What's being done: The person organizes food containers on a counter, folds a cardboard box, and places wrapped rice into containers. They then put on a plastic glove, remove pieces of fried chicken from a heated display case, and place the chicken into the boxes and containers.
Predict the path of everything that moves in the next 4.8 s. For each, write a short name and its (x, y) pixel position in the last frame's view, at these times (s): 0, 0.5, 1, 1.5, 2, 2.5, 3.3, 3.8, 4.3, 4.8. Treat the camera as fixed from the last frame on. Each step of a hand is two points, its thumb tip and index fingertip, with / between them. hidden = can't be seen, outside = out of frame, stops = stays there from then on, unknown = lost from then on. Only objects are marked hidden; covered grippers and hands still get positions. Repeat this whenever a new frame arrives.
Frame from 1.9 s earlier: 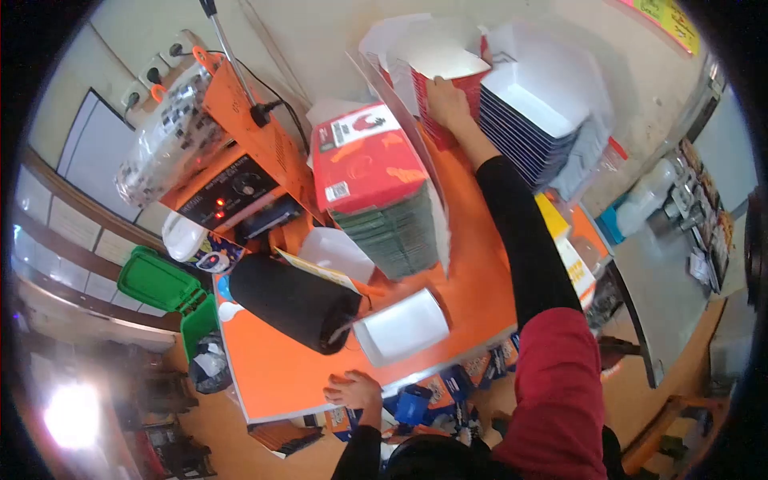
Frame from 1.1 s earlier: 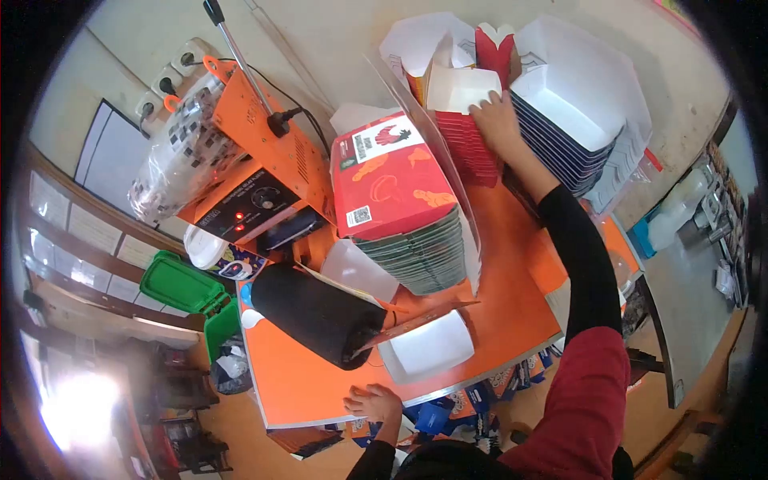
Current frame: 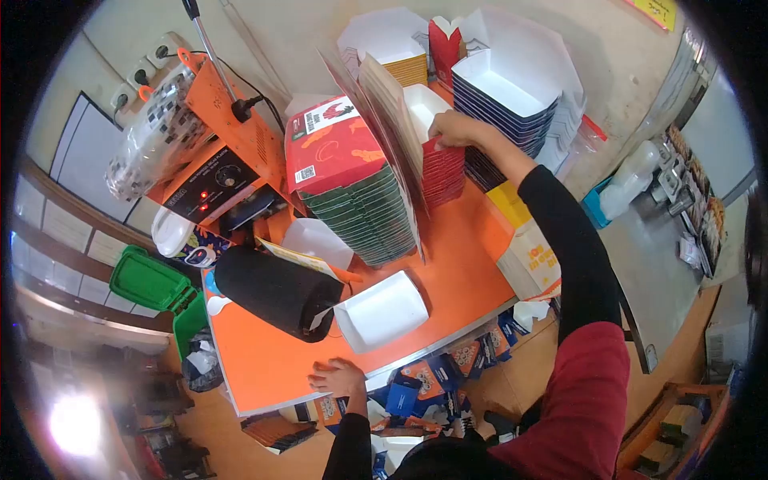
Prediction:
small red paper box: (428, 114) (414, 103) (452, 80) (457, 395) (308, 377) (329, 383) stops
stack of red paper boxes: (440, 172) (434, 166) (454, 164) stops
clear plastic clamshell container: hidden hidden hidden (595, 263) (595, 263) (595, 263) (593, 258) (609, 262) (611, 282) (655, 237)
left hand: (329, 360)/(315, 367) (329, 361)/(314, 367) (329, 361)/(314, 367) (420, 450)/(413, 426) (306, 407)/(320, 398) (317, 414)/(338, 409) (567, 337)/(572, 305) (577, 306)/(570, 268) (586, 287)/(585, 267) (587, 279)/(587, 262)
right hand: (437, 147)/(433, 140) (438, 118)/(428, 115) (501, 120)/(492, 115) (448, 451)/(436, 442) (571, 345)/(574, 341) (563, 274)/(570, 241) (567, 264)/(568, 259) (609, 204)/(611, 200) (597, 227)/(598, 220) (695, 209)/(692, 205)

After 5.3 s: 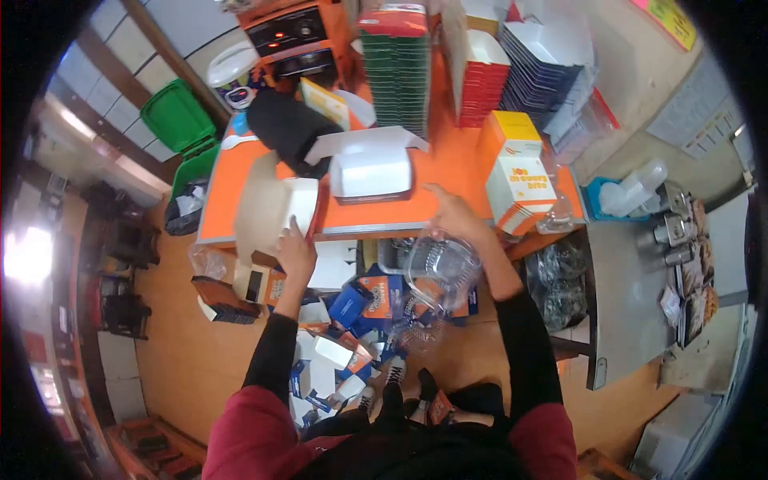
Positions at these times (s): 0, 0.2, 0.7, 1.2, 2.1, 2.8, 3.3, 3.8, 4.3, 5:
small red paper box: (294, 209) (279, 247) outside outside outside outside (118, 462) (123, 465) outside outside
navy paper box with white interior: (371, 172) (370, 171) (297, 387) (189, 471) outside (130, 461) (110, 430) (101, 430) (116, 458) (112, 468)
clear plastic clamshell container: (434, 288) (391, 288) (309, 466) outside outside outside (124, 456) (105, 439) (108, 450) (101, 459)
left hand: (310, 244)/(300, 229) (301, 284)/(301, 278) outside outside outside outside (120, 466)/(120, 466) (118, 463)/(119, 464) (129, 473)/(129, 474) (111, 459)/(115, 461)
right hand: (435, 220)/(430, 185) (404, 207)/(405, 193) (329, 413)/(333, 413) outside outside (136, 463)/(135, 462) (114, 432)/(113, 432) (101, 425)/(100, 425) (111, 448)/(111, 448) (110, 461)/(111, 463)

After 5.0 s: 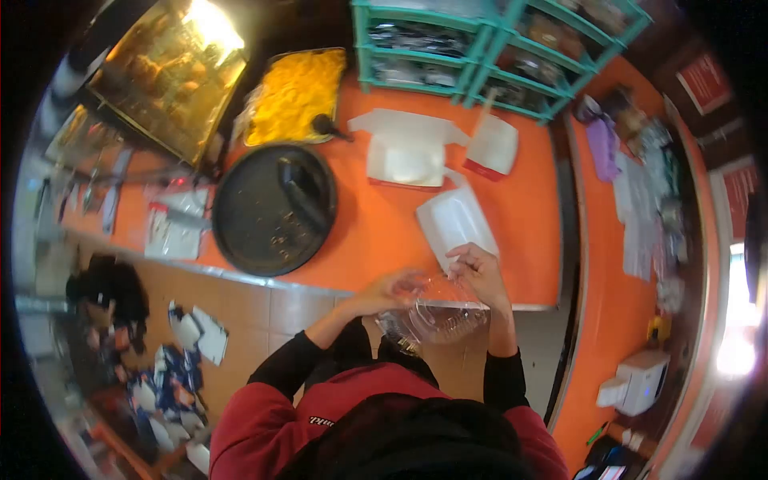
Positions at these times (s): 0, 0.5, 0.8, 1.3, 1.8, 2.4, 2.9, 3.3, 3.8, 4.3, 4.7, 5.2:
navy paper box with white interior: (456, 224) (462, 227) (470, 210) stops
clear plastic clamshell container: (430, 318) (227, 316) (167, 318) (145, 278) (134, 249) (153, 258) (129, 243) (101, 263) (80, 282) (71, 272) (68, 252) (69, 227)
rice portion in plain white wrap: (82, 201) (82, 201) (82, 201) (82, 201) (82, 201) (82, 201) (82, 201) (82, 201) (82, 201) (82, 201) (81, 202) (65, 224)
left hand: (412, 298)/(422, 274) (217, 324)/(218, 308) (164, 334)/(163, 321) (141, 290)/(141, 277) (132, 266)/(135, 253) (146, 256)/(152, 243) (130, 254)/(137, 245) (104, 269)/(102, 270) (82, 286)/(82, 287) (69, 275)/(73, 277) (65, 254)/(70, 254) (65, 231)/(71, 226)
right hand: (453, 267)/(450, 255) (424, 254)/(430, 230) (432, 228)/(442, 219) (158, 253)/(158, 232) (136, 240)/(132, 230) (164, 244)/(166, 236) (137, 229)/(141, 221) (123, 238)/(126, 228) (81, 248)/(81, 242) (84, 212)/(82, 205) (84, 206)/(81, 194) (68, 223)/(65, 213)

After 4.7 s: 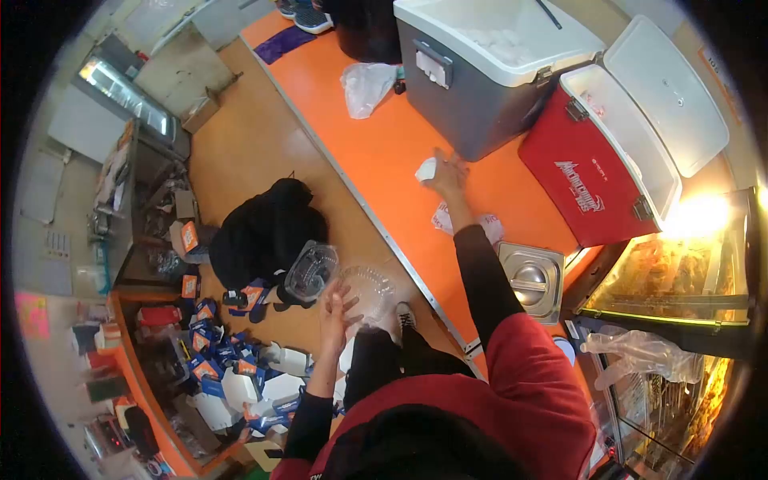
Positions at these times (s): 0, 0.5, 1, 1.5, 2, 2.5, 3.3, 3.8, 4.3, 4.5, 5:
clear plastic clamshell container: (340, 284) (366, 197) (371, 176) (428, 209) (464, 323) outside outside outside outside stops
rice portion in plain white wrap: (428, 170) (380, 208) (377, 199) (427, 235) (441, 346) outside outside outside outside stops
rice portion in red-printed wrap: (445, 217) (445, 217) (488, 201) (461, 221) (482, 359) outside outside outside outside outside outside
rice portion in red-printed wrap: (488, 228) (488, 228) (480, 228) (452, 242) (466, 368) outside outside outside outside stops
left hand: (335, 293)/(336, 281) (348, 195)/(366, 193) (364, 180)/(377, 181) (418, 216)/(435, 221) (446, 330)/(461, 323) outside outside outside outside stops
right hand: (427, 188)/(438, 152) (392, 215)/(397, 173) (475, 204)/(505, 198) (452, 219)/(460, 220) (488, 357)/(481, 350) outside outside outside outside outside outside

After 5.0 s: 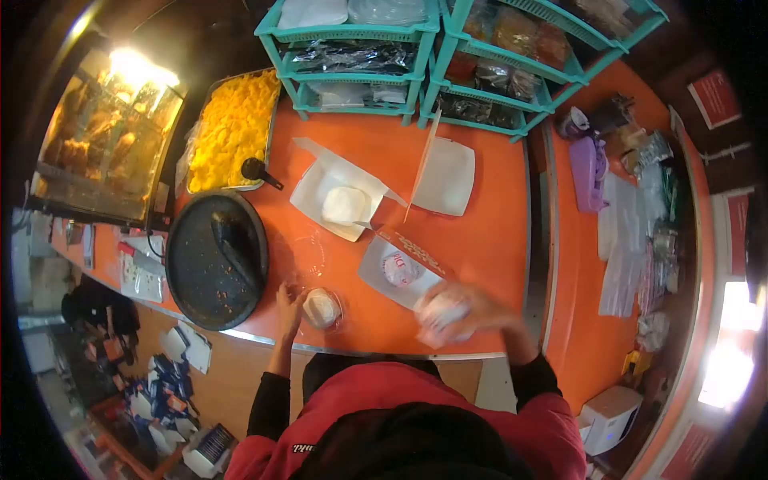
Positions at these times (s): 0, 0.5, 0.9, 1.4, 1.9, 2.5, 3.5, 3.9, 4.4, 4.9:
small red paper box: (443, 175) (443, 175) (442, 183) (444, 166) (409, 157) (396, 167) stops
clear plastic clamshell container: (317, 288) (319, 304) stops
rice portion in red-printed wrap: (442, 317) (439, 169) (440, 173) (443, 174) hidden hidden hidden (158, 214) stops
wide red paper box with rice: (338, 198) (338, 198) (331, 168) (331, 157) stops
clear plastic glove: hidden hidden hidden hidden hidden hidden hidden (121, 246) (115, 295) (110, 282)
left hand: (303, 295)/(290, 281) (323, 247)/(329, 226) (333, 194)/(335, 189) (321, 259)/(317, 243) (213, 367)/(206, 360) (162, 382)/(162, 380) (103, 300)/(105, 300) (111, 276)/(116, 267) (107, 276)/(110, 265) (106, 267)/(106, 257)
right hand: (434, 324)/(426, 296) (421, 183)/(429, 158) (425, 181)/(436, 158) (448, 164)/(465, 151) (430, 202)/(434, 189) (155, 293)/(159, 281) (181, 170)/(189, 171) (120, 269)/(121, 270) (122, 291)/(127, 283) (111, 270)/(113, 273)

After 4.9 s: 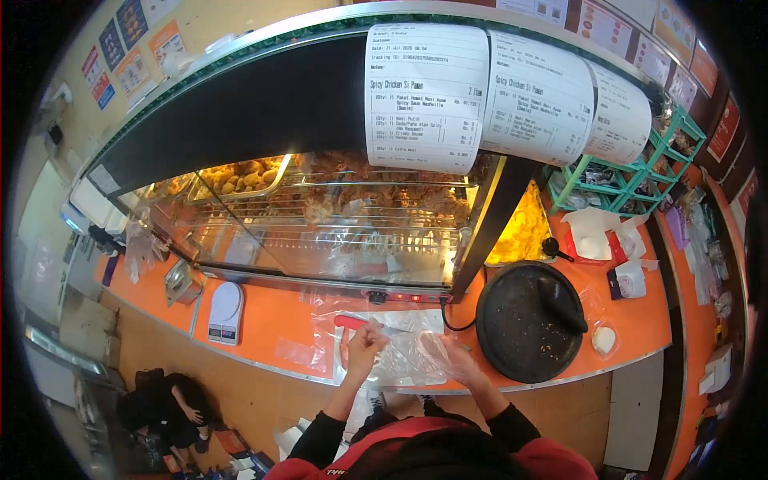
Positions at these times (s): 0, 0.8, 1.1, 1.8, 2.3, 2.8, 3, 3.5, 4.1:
clear plastic glove: (408, 358) (395, 339) (406, 352) (407, 339) (403, 335) (412, 325) (390, 329) (369, 329) (342, 355)
left hand: (386, 339)/(381, 327) (402, 359)/(376, 336) (399, 360)/(399, 350) (425, 367)/(427, 366) (411, 371)/(418, 371) (415, 374)/(422, 375) (405, 373)/(412, 375) (400, 383)/(406, 385) (384, 389)/(385, 391)
right hand: (438, 337)/(425, 344) (409, 355)/(415, 356) (422, 353)/(427, 349) (421, 341)/(409, 341) (404, 335)/(393, 337) (383, 304)/(371, 305) (369, 306)/(359, 306) (353, 317)/(343, 316) (352, 351)/(332, 342)

